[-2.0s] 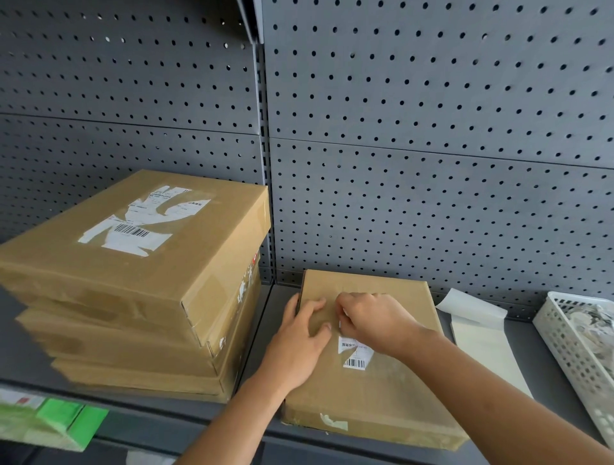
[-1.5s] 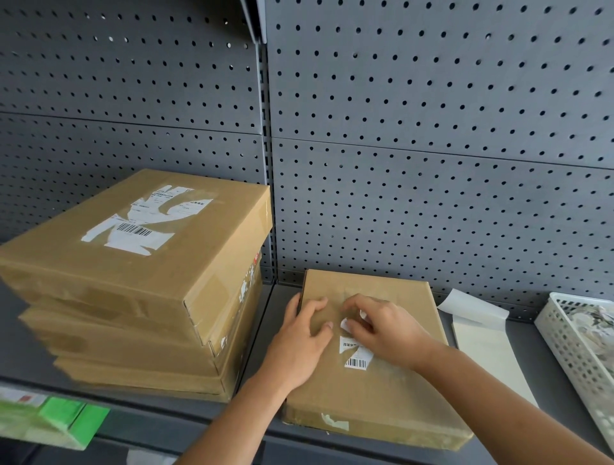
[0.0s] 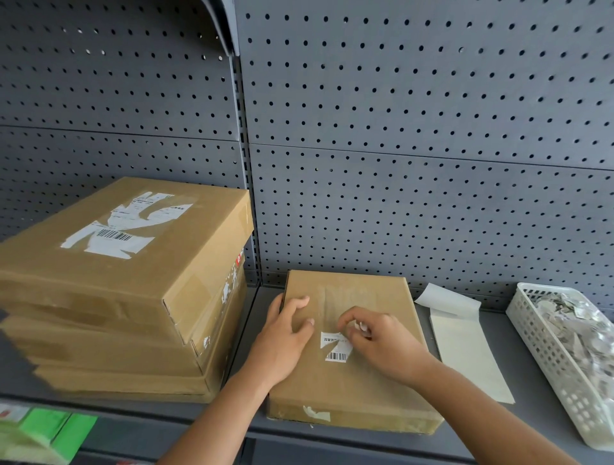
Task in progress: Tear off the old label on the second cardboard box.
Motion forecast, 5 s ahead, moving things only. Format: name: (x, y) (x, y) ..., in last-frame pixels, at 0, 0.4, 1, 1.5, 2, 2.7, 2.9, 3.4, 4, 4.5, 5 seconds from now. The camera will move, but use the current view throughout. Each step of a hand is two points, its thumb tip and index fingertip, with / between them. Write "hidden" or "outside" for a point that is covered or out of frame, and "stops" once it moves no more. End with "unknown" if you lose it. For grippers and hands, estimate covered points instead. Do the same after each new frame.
right hand: (348, 327)/(338, 331) (333, 321)/(322, 330) (338, 328)/(326, 339) (338, 326)/(328, 334) (332, 328)/(324, 328) (329, 330)/(325, 328) (328, 331)/(323, 332) (346, 326)/(342, 331) (360, 315)/(358, 322) (329, 352)/(341, 348) (336, 348)/(348, 346)

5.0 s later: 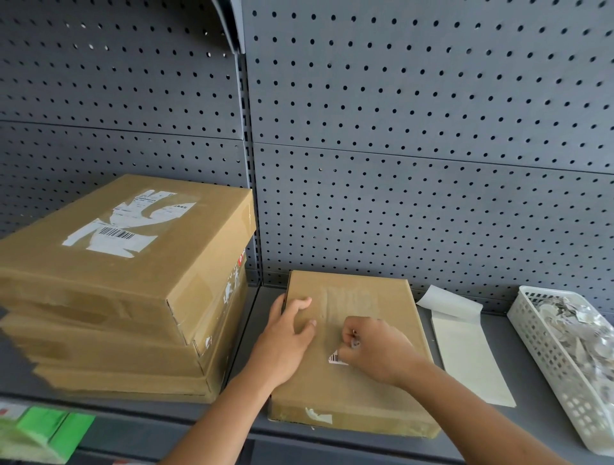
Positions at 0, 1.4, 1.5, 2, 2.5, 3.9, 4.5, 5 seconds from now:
torn old barcode label: (339, 356) (344, 356) (340, 355) (346, 349) (378, 323) outside outside outside
right hand: (338, 349)/(350, 347) (331, 352)/(336, 348) (336, 345)/(337, 345) (350, 337)/(356, 343) (390, 317)/(384, 317) outside outside outside

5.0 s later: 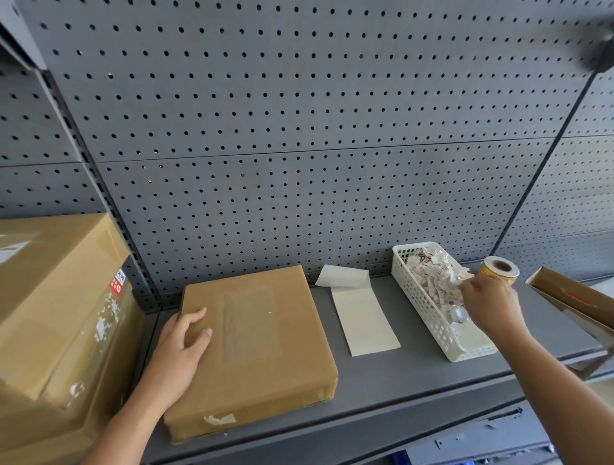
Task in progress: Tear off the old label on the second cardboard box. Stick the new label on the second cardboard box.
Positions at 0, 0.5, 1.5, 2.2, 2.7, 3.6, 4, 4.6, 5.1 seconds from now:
torn old barcode label: (460, 285) (477, 285) hidden hidden hidden hidden hidden hidden hidden
new white shipping label: (364, 319) (364, 319) (367, 322) (371, 304) (386, 345) (396, 374) (398, 371) (412, 349) (414, 328)
label backing paper strip: (343, 278) (343, 278) (344, 282) (366, 283) (385, 344) (396, 379) (397, 377) (413, 369) (413, 365)
left hand: (210, 325)/(210, 305) (210, 325)/(209, 305) (202, 317)/(208, 306) (323, 264)/(356, 302) (356, 315)/(363, 312) (383, 343)/(388, 337) (382, 345)/(387, 339) (393, 327)/(381, 341) (396, 316)/(379, 332)
right hand: (469, 285)/(466, 300) (475, 278)/(469, 279) (356, 279)/(353, 271) (394, 274)/(379, 262) (424, 378)/(383, 346) (399, 321)/(394, 327) (400, 324)/(398, 327) (414, 300)/(414, 305) (430, 277)/(430, 284)

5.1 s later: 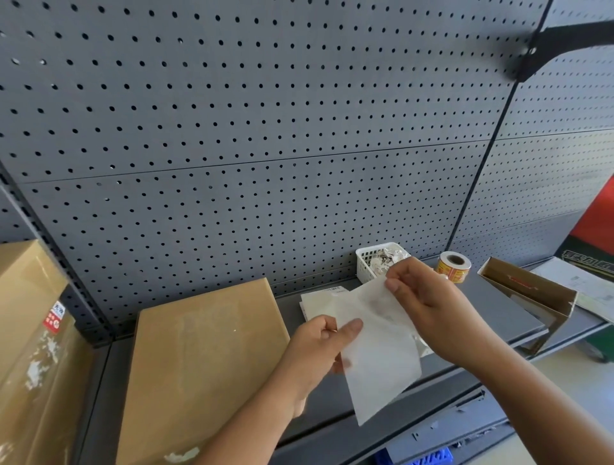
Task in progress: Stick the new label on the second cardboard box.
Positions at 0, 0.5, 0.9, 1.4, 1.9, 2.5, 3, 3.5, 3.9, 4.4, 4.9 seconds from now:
new white shipping label: (378, 331) (385, 304) (416, 279) (409, 252) (329, 291) (253, 318) (211, 338) (214, 348) (216, 353) (209, 355) (208, 355)
label backing paper strip: (378, 371) (372, 383) (364, 379) (356, 397) (349, 380) stops
left hand: (360, 321)/(346, 338) (356, 334)/(347, 346) (349, 348)/(343, 355) (362, 350)/(341, 360) (299, 276)/(326, 297) (229, 303)/(240, 305) (185, 324)/(193, 338) (196, 332)/(181, 315) (199, 335)/(181, 314) (195, 335)/(192, 305) (190, 338)/(182, 308)
right hand: (388, 281)/(389, 288) (403, 268)/(403, 275) (451, 231)/(447, 235) (463, 220)/(461, 225) (361, 279)/(361, 284) (283, 295)/(282, 283) (234, 322)/(235, 332) (234, 329)/(236, 317) (235, 331)/(234, 316) (205, 341)/(200, 318) (209, 339)/(211, 306)

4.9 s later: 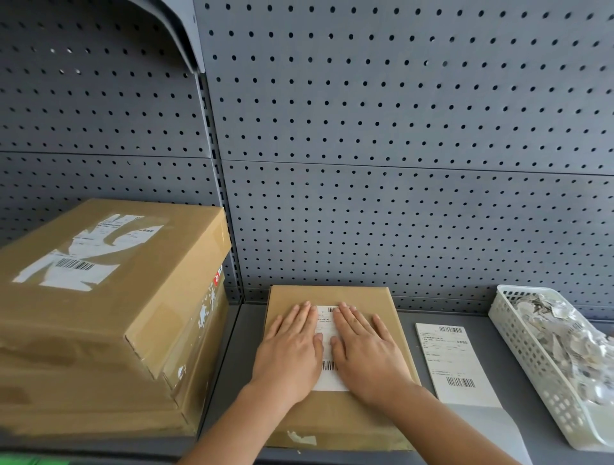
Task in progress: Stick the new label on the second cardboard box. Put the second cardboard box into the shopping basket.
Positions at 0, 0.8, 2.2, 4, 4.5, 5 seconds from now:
flat cardboard box: (335, 366) (335, 366) (335, 366) (451, 356) outside hidden
left hand: (318, 327)/(313, 296) (328, 360)/(327, 317) (318, 393)/(307, 399) (390, 354)/(352, 319) unknown
right hand: (338, 336)/(337, 302) (336, 362)/(325, 323) (334, 404)/(337, 396) (544, 403)/(556, 385) outside unknown

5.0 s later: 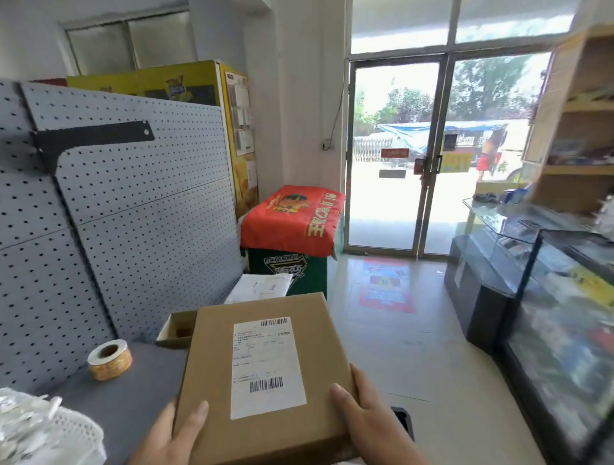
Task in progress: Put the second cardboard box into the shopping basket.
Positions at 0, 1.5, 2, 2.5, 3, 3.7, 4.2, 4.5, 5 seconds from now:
flat cardboard box: (267, 379) (366, 389) (361, 428) (361, 446) (359, 451) (362, 432) (362, 432) (362, 432) hidden
left hand: (218, 401)/(196, 388) (335, 407)/(324, 404) (332, 448)/(314, 442) outside outside (333, 463)/(319, 443) (329, 432)/(322, 412) (320, 394)/(316, 379) (262, 368)/(259, 359)
right hand: (332, 378)/(343, 356) (407, 429)/(411, 413) outside outside outside outside (385, 422)/(386, 415) (375, 393)/(376, 389) (340, 353)/(336, 345)

